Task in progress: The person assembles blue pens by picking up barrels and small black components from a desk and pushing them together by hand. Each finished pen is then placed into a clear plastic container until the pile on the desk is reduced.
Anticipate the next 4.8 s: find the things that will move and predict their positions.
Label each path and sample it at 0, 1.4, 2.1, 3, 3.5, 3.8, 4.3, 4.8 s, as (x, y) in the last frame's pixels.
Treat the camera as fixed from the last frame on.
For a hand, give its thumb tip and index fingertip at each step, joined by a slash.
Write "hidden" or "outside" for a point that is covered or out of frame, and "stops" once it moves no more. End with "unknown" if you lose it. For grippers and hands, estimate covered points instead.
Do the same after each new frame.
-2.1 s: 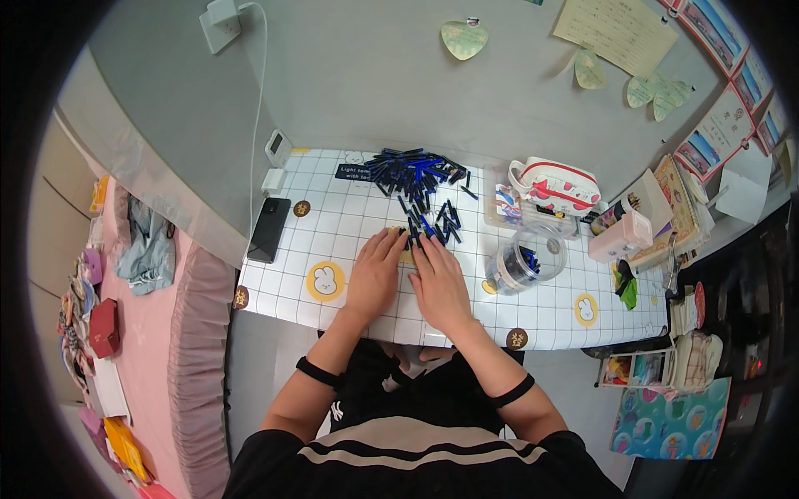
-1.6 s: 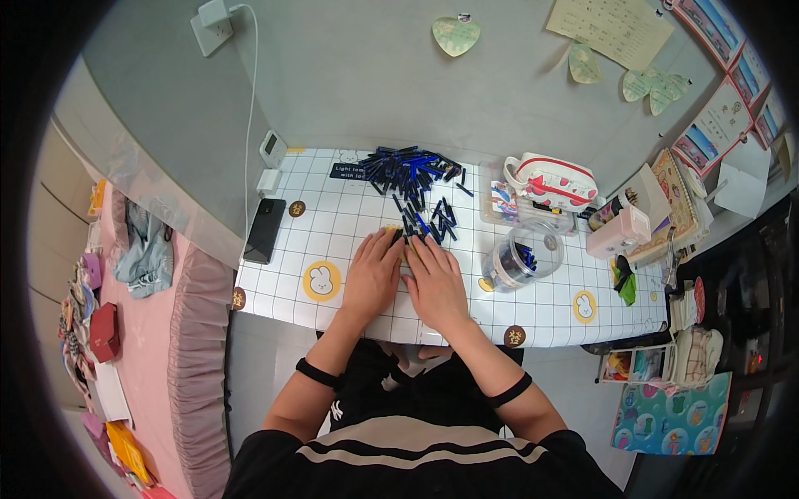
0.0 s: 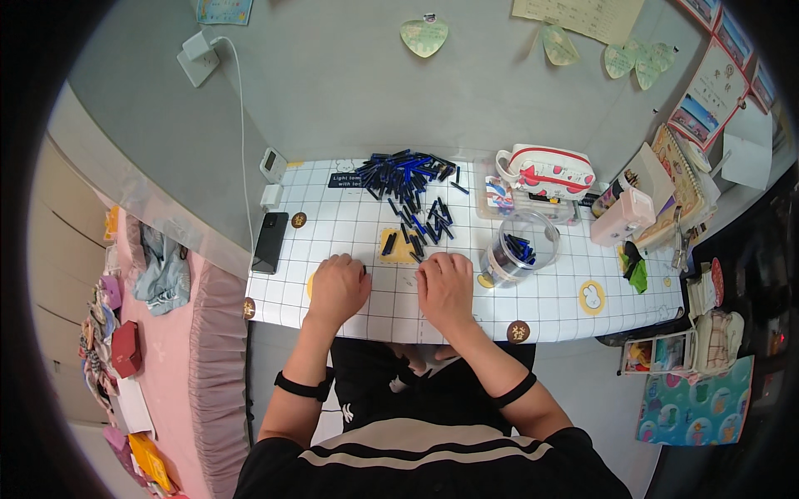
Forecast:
bunch of dark blue pen parts: (390, 245) (404, 258) (414, 262) (428, 268) stops
left hand: (390, 275)/(382, 278) (425, 265)/(414, 261) (435, 269)/(423, 264) (449, 271)/(446, 260) (449, 280)/(446, 270) (449, 278)/(445, 266) stops

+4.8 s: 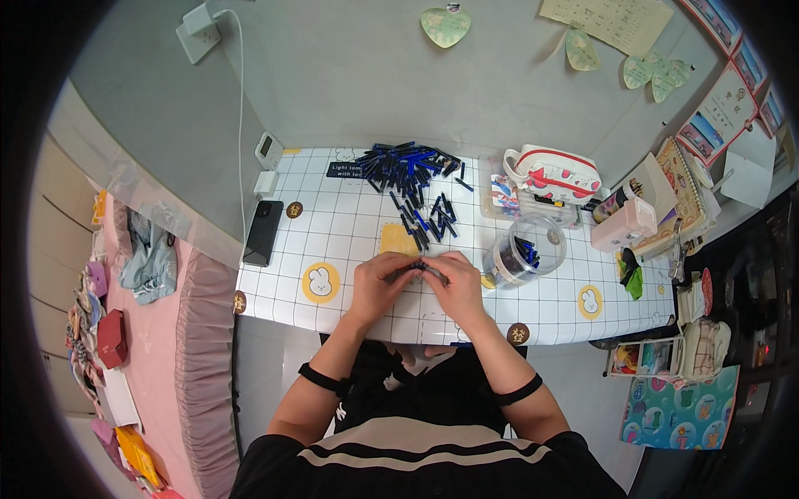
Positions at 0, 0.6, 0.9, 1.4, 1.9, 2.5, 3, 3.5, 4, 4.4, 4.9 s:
bunch of dark blue pen parts: (418, 264) (415, 258) (443, 263) (507, 228) (498, 230) hidden hidden hidden hidden hidden hidden
left hand: (439, 271)/(438, 256) (435, 264)/(434, 254) (456, 267)/(461, 256) (504, 238)/(520, 229) (508, 243)/(514, 235) (434, 232)/(424, 203) (457, 256)/(431, 211) (446, 283)/(426, 238) (436, 280)/(417, 246) (434, 274)/(425, 251) (416, 269)/(424, 255)
right hand: (447, 274)/(446, 257) (445, 262)/(445, 253) (468, 270)/(473, 259) (540, 242)/(548, 224) (537, 242)/(539, 230) (444, 260)/(446, 234) (439, 211)/(455, 186) (440, 262)/(443, 223) (460, 281)/(464, 254) (462, 265)/(459, 245) (470, 270)/(470, 256)

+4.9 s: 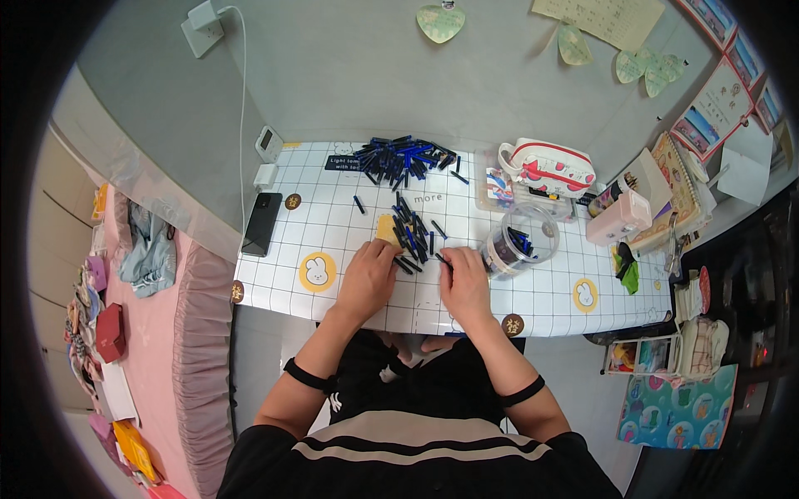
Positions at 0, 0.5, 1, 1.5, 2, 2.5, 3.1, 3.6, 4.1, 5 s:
bunch of dark blue pen parts: (406, 264) (410, 269) (390, 269) (375, 269) (393, 252) (412, 259) (411, 263) (411, 265) (415, 266) (500, 233)
left hand: (414, 264)/(422, 250) (423, 272)/(430, 262) (408, 272)/(407, 265) (395, 270)/(393, 263) (419, 257)/(417, 249) (432, 266)/(430, 255) (430, 270)/(430, 256) (428, 271)/(430, 259) (431, 270)/(433, 258) (511, 241)/(518, 227)
right hand: (468, 265)/(467, 251) (468, 261)/(466, 246) (455, 255)/(449, 242) (432, 247)/(427, 238) (453, 252)/(450, 241) (443, 263)/(445, 252) (442, 267)/(440, 254) (442, 268)/(439, 255) (443, 270)/(442, 257) (528, 243)/(532, 231)

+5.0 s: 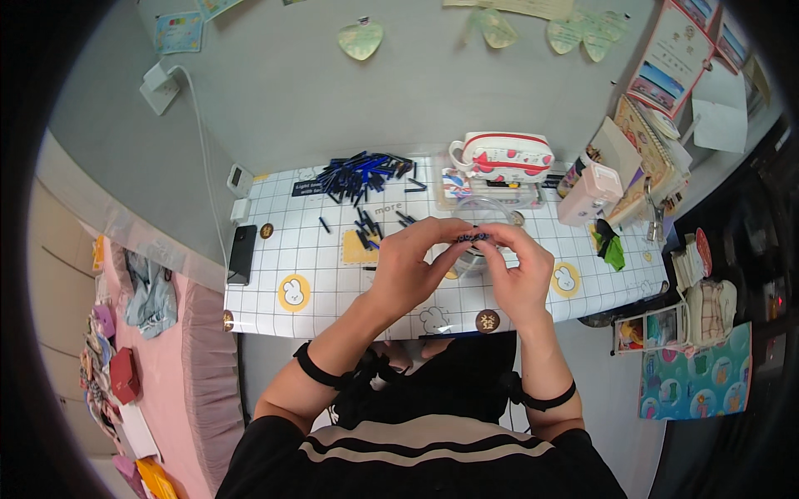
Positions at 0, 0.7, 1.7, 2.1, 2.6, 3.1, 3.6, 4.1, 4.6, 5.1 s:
bunch of dark blue pen parts: hidden hidden (401, 274) (401, 274) (398, 273) (390, 281) (389, 292) (387, 293) (385, 272) (387, 272)
left hand: (487, 243)/(492, 228) (492, 240)/(493, 229) (397, 269)/(396, 242) (408, 272)/(416, 244) (401, 278)/(411, 260) (392, 277)/(402, 266) (397, 282)/(403, 277) (412, 301)/(416, 281) (405, 282)/(406, 273) (409, 277)/(408, 259)
right hand: (506, 241)/(507, 230) (520, 234)/(523, 220) (427, 274)/(427, 249) (434, 273)/(433, 263) (434, 272)/(430, 263) (437, 275)/(428, 268) (430, 284)/(421, 280) (431, 281)/(418, 260) (433, 271)/(430, 253) (441, 239)/(440, 221)

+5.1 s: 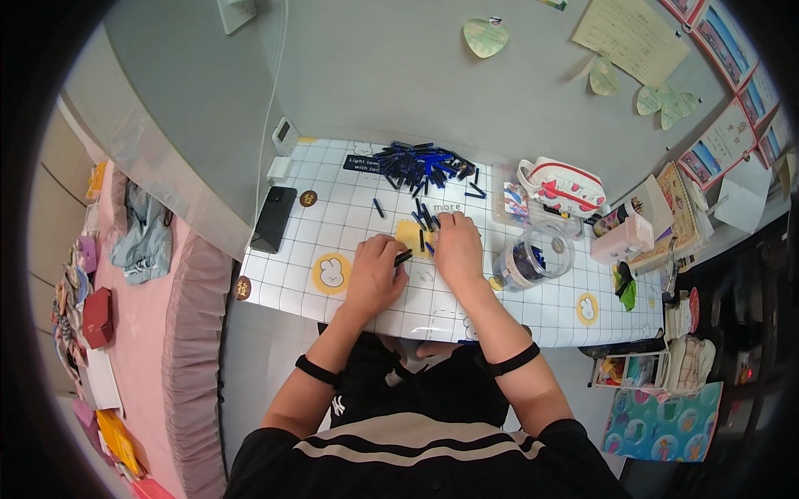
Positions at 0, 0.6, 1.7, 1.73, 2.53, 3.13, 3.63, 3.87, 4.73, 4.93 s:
bunch of dark blue pen parts: (402, 257) (403, 250) (396, 241) (398, 241) (395, 243) (393, 251) (411, 254) (419, 248) stops
left hand: (421, 266)/(426, 248) (426, 254)/(423, 243) (418, 246)/(415, 237) (417, 246)/(414, 236) (414, 248)/(414, 239) (411, 258)/(410, 253) (430, 263)/(427, 251) (436, 257)/(434, 245) (436, 251)/(437, 237) (437, 251)/(439, 237)
right hand: (460, 235)/(463, 217) (453, 262)/(451, 245) (456, 244)/(455, 235) (451, 244)/(450, 234) (442, 248)/(441, 243) (440, 259)/(437, 248) (440, 262)/(441, 250) (445, 256)/(445, 244) (442, 254)/(443, 237) (441, 254)/(443, 237)

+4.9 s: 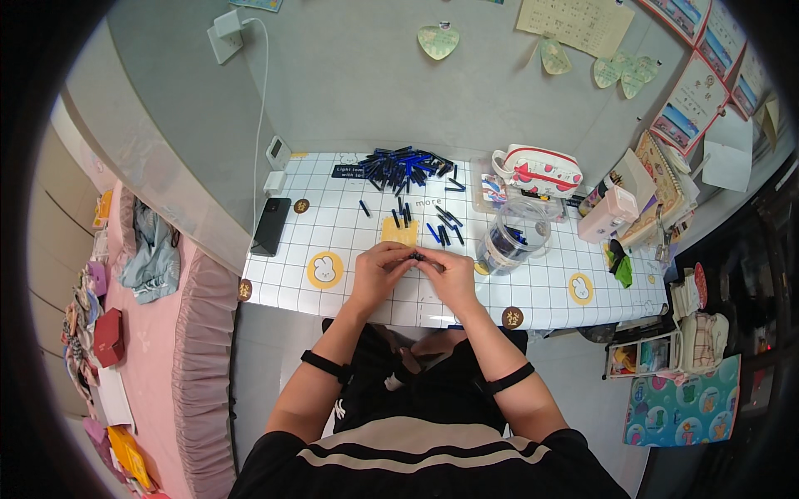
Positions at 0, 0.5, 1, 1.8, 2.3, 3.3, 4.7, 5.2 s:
bunch of dark blue pen parts: (417, 256) (418, 257) (451, 243) (508, 234) hidden hidden hidden hidden
bunch of dark blue pen parts: (402, 216) (402, 216) (402, 216) (402, 216) (402, 216) (391, 250) (379, 253) (375, 248)
left hand: (435, 260)/(436, 247) (438, 259)/(438, 250) (467, 249)/(473, 237) (518, 237)/(525, 228) (417, 210)/(414, 187) (406, 258)/(410, 238) (405, 257)/(396, 250) (400, 256)/(396, 251)
right hand: (439, 263)/(440, 246) (440, 259)/(442, 246) (482, 251)/(486, 240) (539, 239)/(541, 229) (482, 255)/(481, 239) (430, 260)/(418, 237) (439, 235)/(442, 223) (432, 250)/(429, 239)

